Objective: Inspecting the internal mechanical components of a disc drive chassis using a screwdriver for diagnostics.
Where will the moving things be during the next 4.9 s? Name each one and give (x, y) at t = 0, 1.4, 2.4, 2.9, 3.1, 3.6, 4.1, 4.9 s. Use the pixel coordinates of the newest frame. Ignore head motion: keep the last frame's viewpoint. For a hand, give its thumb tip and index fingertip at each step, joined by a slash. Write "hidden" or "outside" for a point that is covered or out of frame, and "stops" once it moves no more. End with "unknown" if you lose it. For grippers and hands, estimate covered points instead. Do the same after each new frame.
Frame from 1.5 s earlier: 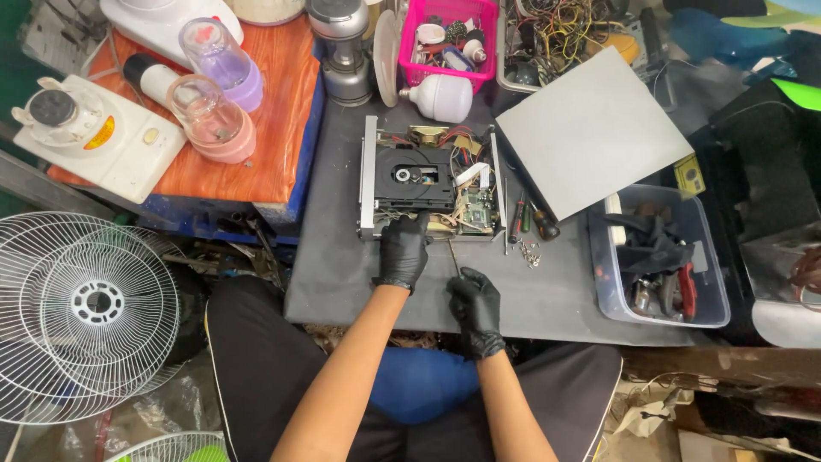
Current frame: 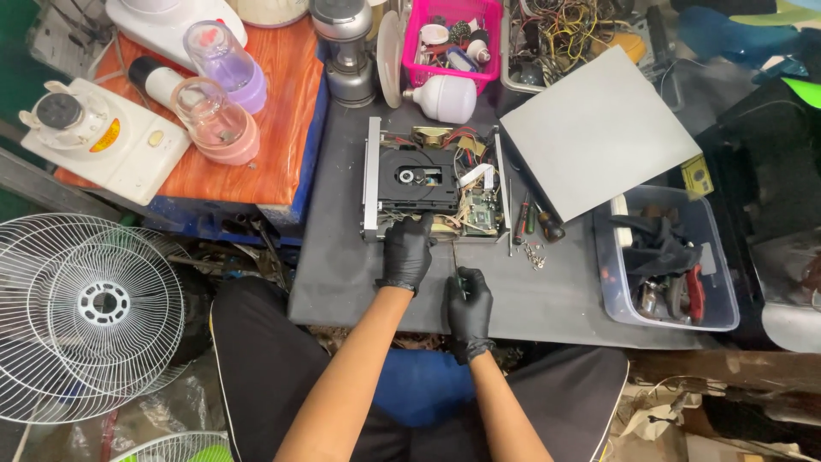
green-handled screwdriver: (457, 272) (459, 273) (514, 231) (512, 237) (512, 239) (526, 247) hidden hidden
left hand: (425, 238)/(429, 217) (424, 240)/(429, 214) (412, 240)/(413, 209) (407, 244)/(410, 218) (409, 248)/(412, 219) (443, 245)/(440, 220) (511, 264)/(520, 231) (517, 279)/(522, 258)
right hand: (455, 277)/(460, 270) (457, 280)/(462, 278) (498, 226)/(502, 225) (500, 236)/(503, 237) (496, 236)/(501, 239) (515, 253)/(523, 240) (498, 245)/(503, 236) (539, 259)/(546, 245)

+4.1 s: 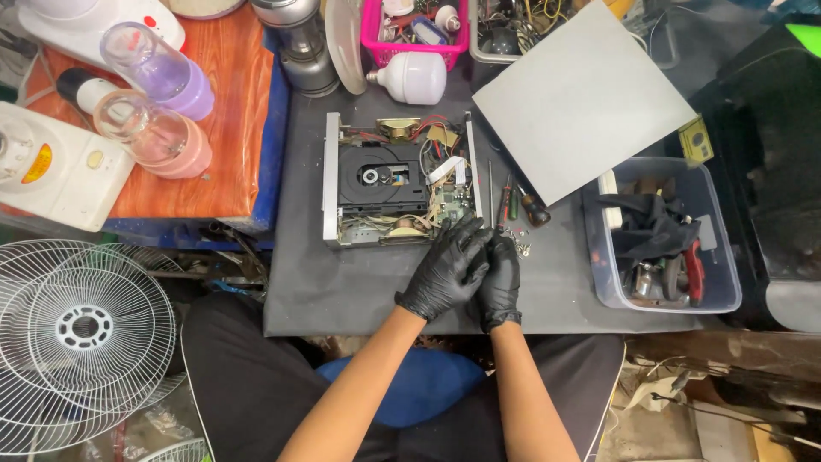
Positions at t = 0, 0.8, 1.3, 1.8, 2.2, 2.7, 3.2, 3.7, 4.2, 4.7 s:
left hand: (488, 263)/(494, 228) (499, 274)/(503, 251) (496, 274)/(505, 247) (493, 272)/(504, 249) (504, 251)/(495, 228) (507, 252)/(506, 245) (511, 259)/(512, 247) (489, 257)/(495, 245) (467, 252)/(472, 255) (507, 251)/(489, 256)
right hand: (477, 240)/(481, 229) (523, 248)/(531, 233) (527, 232)/(529, 229) (543, 229)/(541, 225) (537, 231)/(535, 225) (538, 241)/(541, 238) (532, 240)/(538, 230) (482, 254)/(484, 240) (466, 260)/(471, 246) (529, 247)/(532, 242)

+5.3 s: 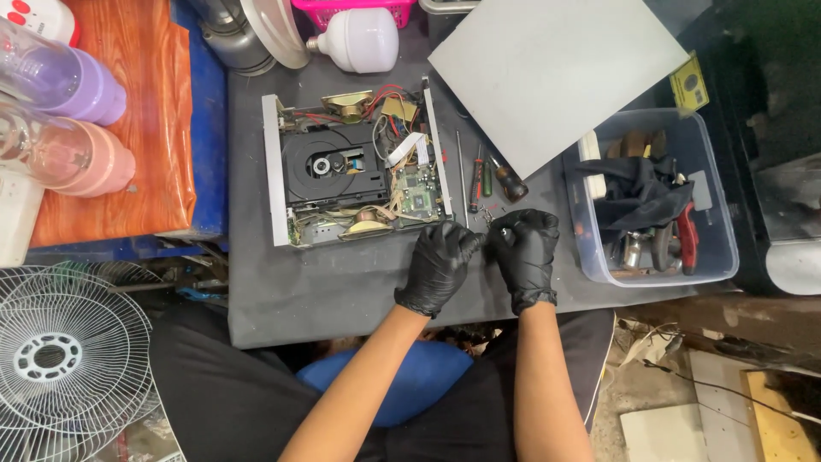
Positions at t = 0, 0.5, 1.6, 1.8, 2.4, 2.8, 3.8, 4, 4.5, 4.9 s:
right hand: (496, 232)/(498, 226) (506, 228)/(504, 208) (504, 226)/(514, 213) (498, 228)/(507, 213) (494, 226)/(498, 212) (510, 226)/(510, 218) (500, 236)/(491, 225) stops

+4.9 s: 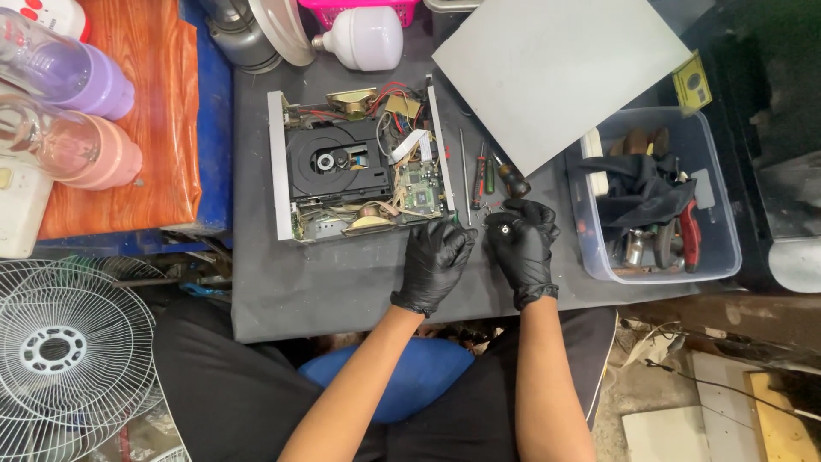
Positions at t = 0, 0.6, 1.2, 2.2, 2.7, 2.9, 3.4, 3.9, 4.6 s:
left hand: (470, 237)/(463, 245) (470, 237)/(461, 244) (470, 237)/(460, 243) (467, 237)/(464, 235) (472, 237)/(468, 235) (471, 238)/(467, 234) (469, 238)/(466, 236) (469, 233)/(467, 223) (464, 233)/(461, 225)
right hand: (497, 230)/(493, 220) (507, 234)/(509, 227) (510, 221)/(511, 217) (507, 237)/(503, 233) (508, 233)/(508, 223) (503, 230)/(505, 225) (507, 215)/(511, 219) (487, 228)/(487, 222) (503, 214)/(507, 219)

